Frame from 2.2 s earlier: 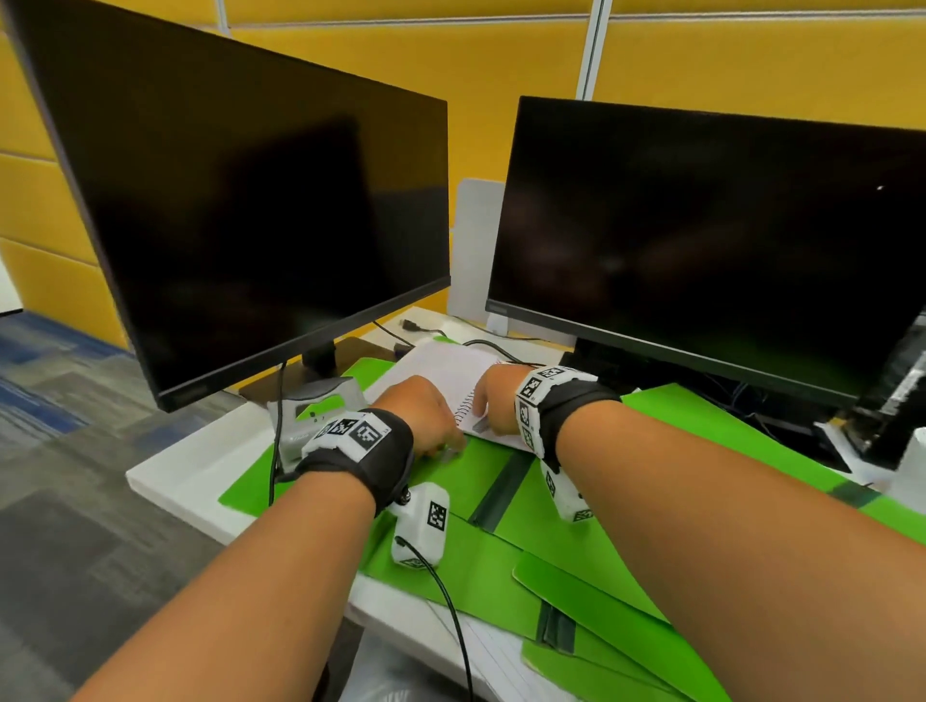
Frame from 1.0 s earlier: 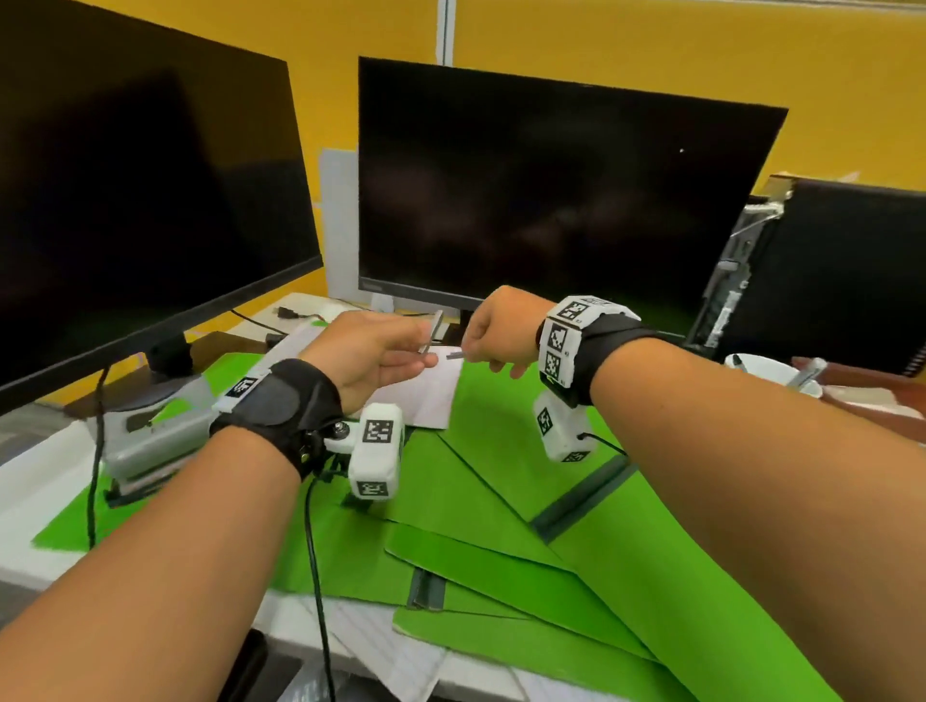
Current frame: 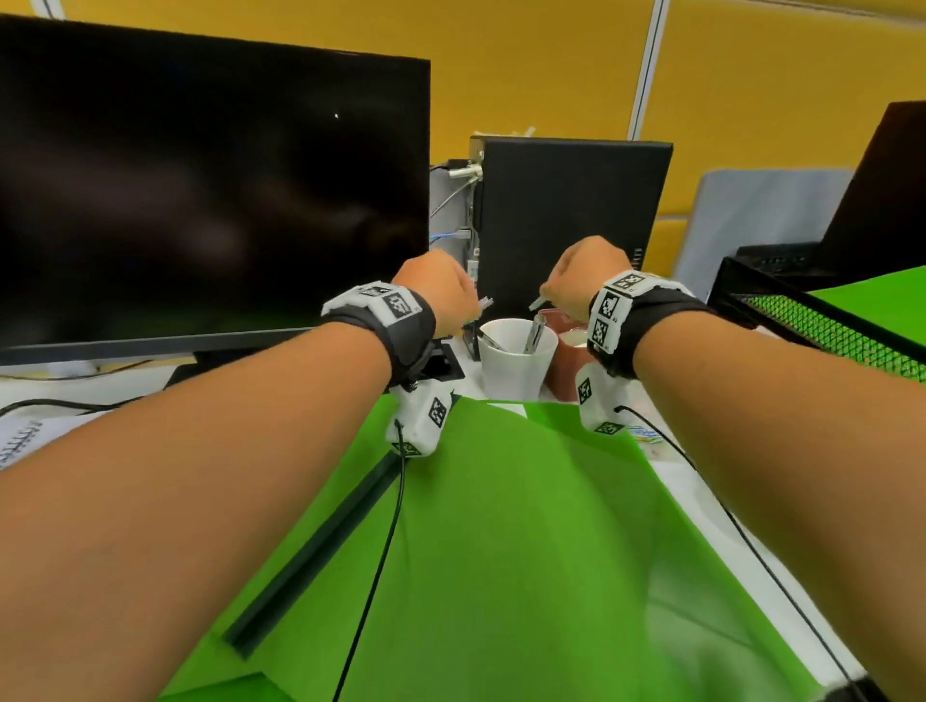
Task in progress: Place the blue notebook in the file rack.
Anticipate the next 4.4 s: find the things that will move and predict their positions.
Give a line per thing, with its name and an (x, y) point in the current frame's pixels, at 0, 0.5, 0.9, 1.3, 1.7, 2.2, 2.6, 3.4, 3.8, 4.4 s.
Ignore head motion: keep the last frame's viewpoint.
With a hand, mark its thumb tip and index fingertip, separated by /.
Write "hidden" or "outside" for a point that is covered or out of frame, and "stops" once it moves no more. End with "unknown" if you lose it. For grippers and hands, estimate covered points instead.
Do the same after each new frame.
blue spiral notebook: (29, 439) (29, 439) (29, 439) (29, 439) (29, 439) outside outside (58, 472) (85, 442) (121, 442)
left hand: (470, 299)/(473, 312) (496, 316)/(501, 320) (442, 306)/(451, 309) (148, 378)/(150, 379) outside outside outside outside outside outside/(29, 376)
right hand: (542, 285)/(554, 289) (550, 306)/(551, 301) (496, 256)/(495, 267) (308, 336)/(323, 341) (74, 480)/(127, 458) (56, 476)/(128, 443) (81, 460)/(122, 434) (258, 440)/(217, 410) (279, 432)/(247, 400) (263, 442)/(227, 421)

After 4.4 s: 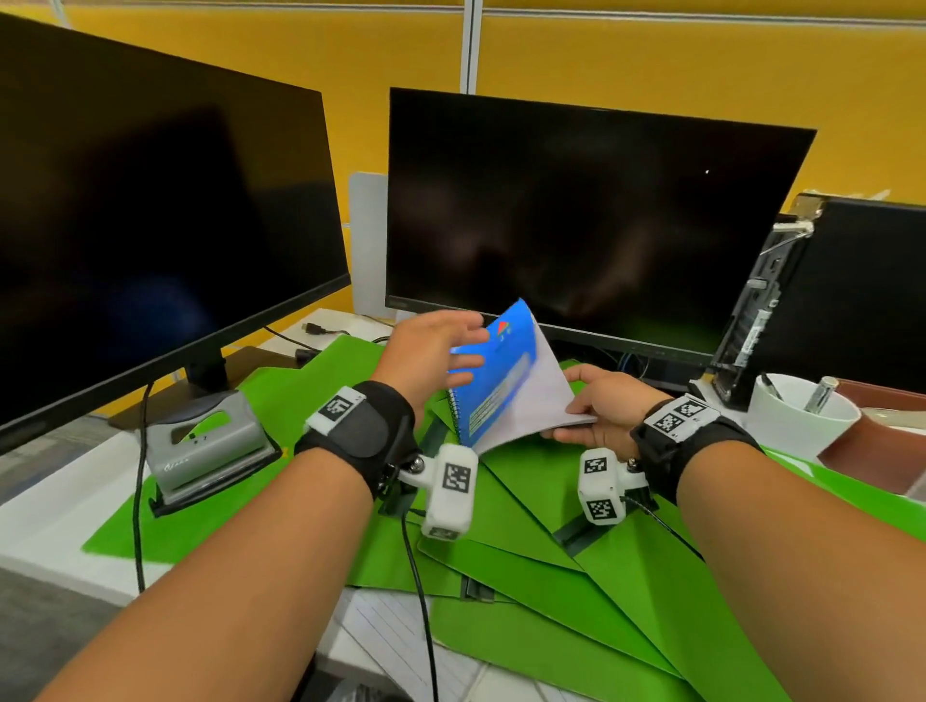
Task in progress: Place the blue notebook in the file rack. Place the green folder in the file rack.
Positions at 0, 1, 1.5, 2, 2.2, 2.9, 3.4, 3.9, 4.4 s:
blue spiral notebook: (506, 379) (674, 378) outside outside outside outside outside stops
left hand: (463, 329)/(478, 322) (656, 381)/(659, 354) outside outside outside outside outside (865, 458)/(889, 463) (547, 385)/(553, 384)
right hand: (575, 412)/(551, 388) (736, 405)/(735, 424) outside outside outside outside outside outside (683, 492)/(661, 482)

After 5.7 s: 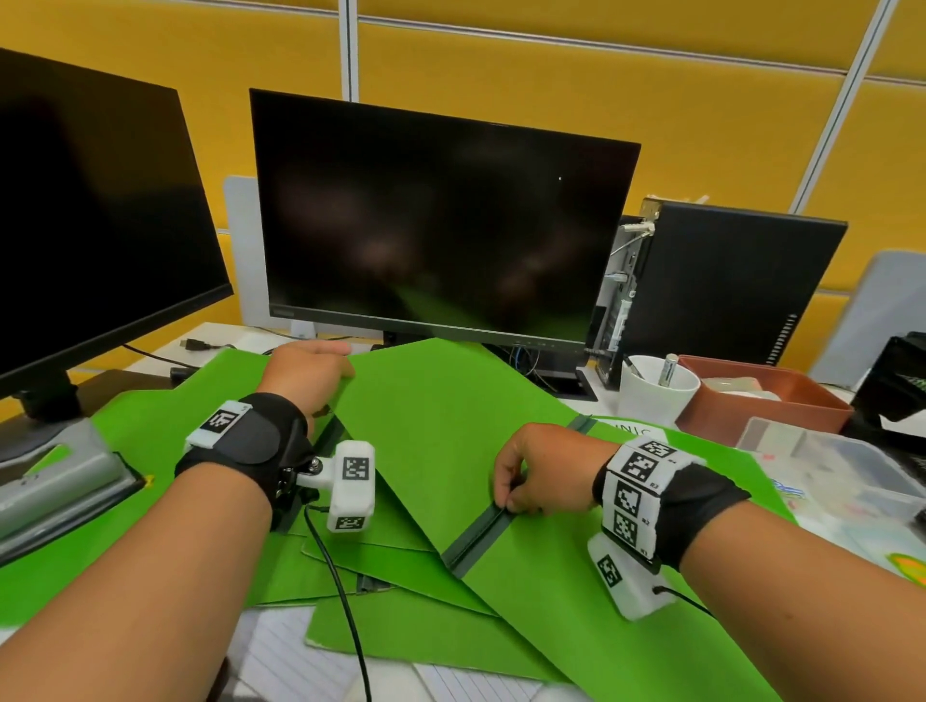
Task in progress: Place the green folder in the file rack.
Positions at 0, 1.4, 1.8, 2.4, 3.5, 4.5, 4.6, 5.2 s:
green folder labeled Compensation Devices: (499, 485) (566, 439) (568, 521) (564, 517) (627, 348) outside outside outside
left hand: (352, 369)/(358, 345) (554, 316)/(571, 346) (522, 440)/(522, 445) (512, 398)/(514, 399) (536, 387)/(553, 363) outside outside outside
right hand: (508, 500)/(502, 505) (564, 401)/(546, 406) (700, 461)/(666, 442) (694, 450)/(712, 429) (730, 409)/(722, 375) outside outside outside

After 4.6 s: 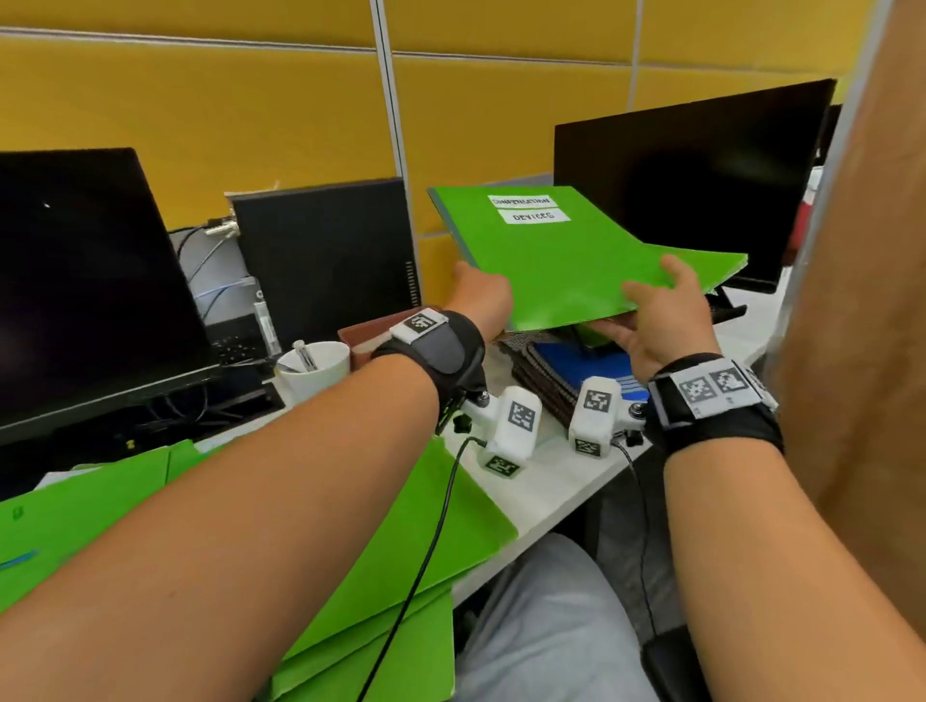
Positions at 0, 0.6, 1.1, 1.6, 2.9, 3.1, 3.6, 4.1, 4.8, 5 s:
green folder labeled Compensation Devices: (550, 258) (663, 267) (672, 270) (650, 271) (456, 288) stops
left hand: (507, 286)/(493, 274) (601, 301)/(572, 279) (602, 334)/(589, 308) (599, 334)/(579, 319) (22, 465)/(42, 465) outside outside outside (32, 576)/(14, 576) (36, 577)/(12, 577)
right hand: (624, 294)/(653, 260) (661, 316)/(651, 283) (665, 308)/(727, 269) (655, 308)/(656, 304) (265, 414)/(265, 405) (173, 454)/(170, 450) (127, 504)/(170, 473) (112, 518)/(129, 502) (90, 567)/(101, 556) (69, 590)/(81, 570)

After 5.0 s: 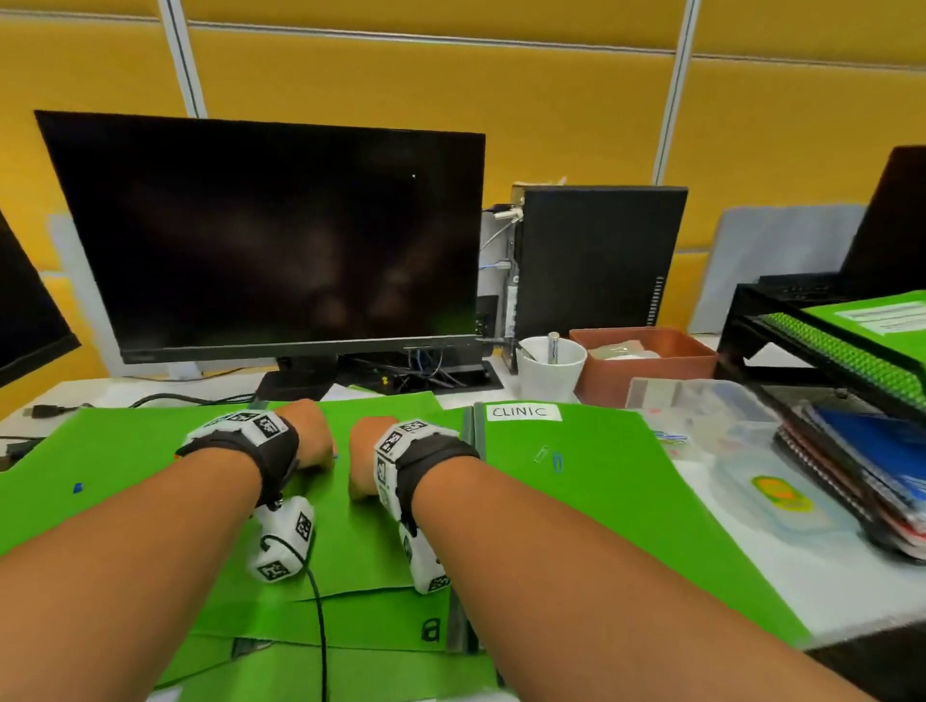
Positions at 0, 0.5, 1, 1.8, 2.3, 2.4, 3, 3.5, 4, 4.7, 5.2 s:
blue paper clip: (558, 462) (558, 462) (558, 462) (558, 462) (578, 473) (578, 471) (581, 473) (649, 438) (717, 403) hidden hidden
left hand: (329, 465)/(314, 458) (401, 407)/(412, 413) (439, 450)/(445, 442) (446, 442)/(431, 440) (448, 463)/(441, 458) (449, 459)/(443, 455) (463, 427)/(465, 425) (574, 411)/(584, 413) (645, 376)/(659, 381) (617, 389)/(618, 393) (497, 429)/(499, 432)
right hand: (354, 486)/(369, 474) (492, 420)/(498, 413) (544, 448)/(533, 435) (590, 439)/(589, 434) (555, 462)/(584, 451) (557, 462)/(586, 448) (561, 467)/(571, 456) (638, 465)/(637, 460) (724, 389)/(717, 385) (657, 435)/(661, 433) (591, 505)/(599, 487)

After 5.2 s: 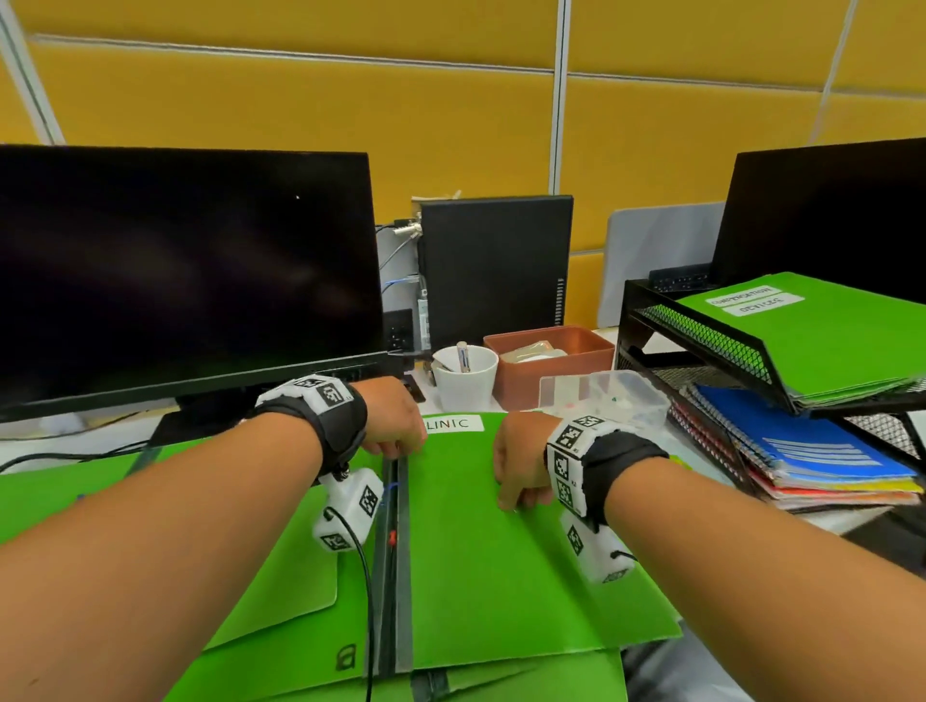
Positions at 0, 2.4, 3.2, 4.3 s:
left hand: (411, 445)/(414, 448) (558, 394)/(555, 399) (390, 427)/(385, 427) (345, 500)/(354, 487)
right hand: (505, 507)/(513, 488) (609, 396)/(612, 400) (443, 448)/(443, 443) (389, 486)/(399, 484)

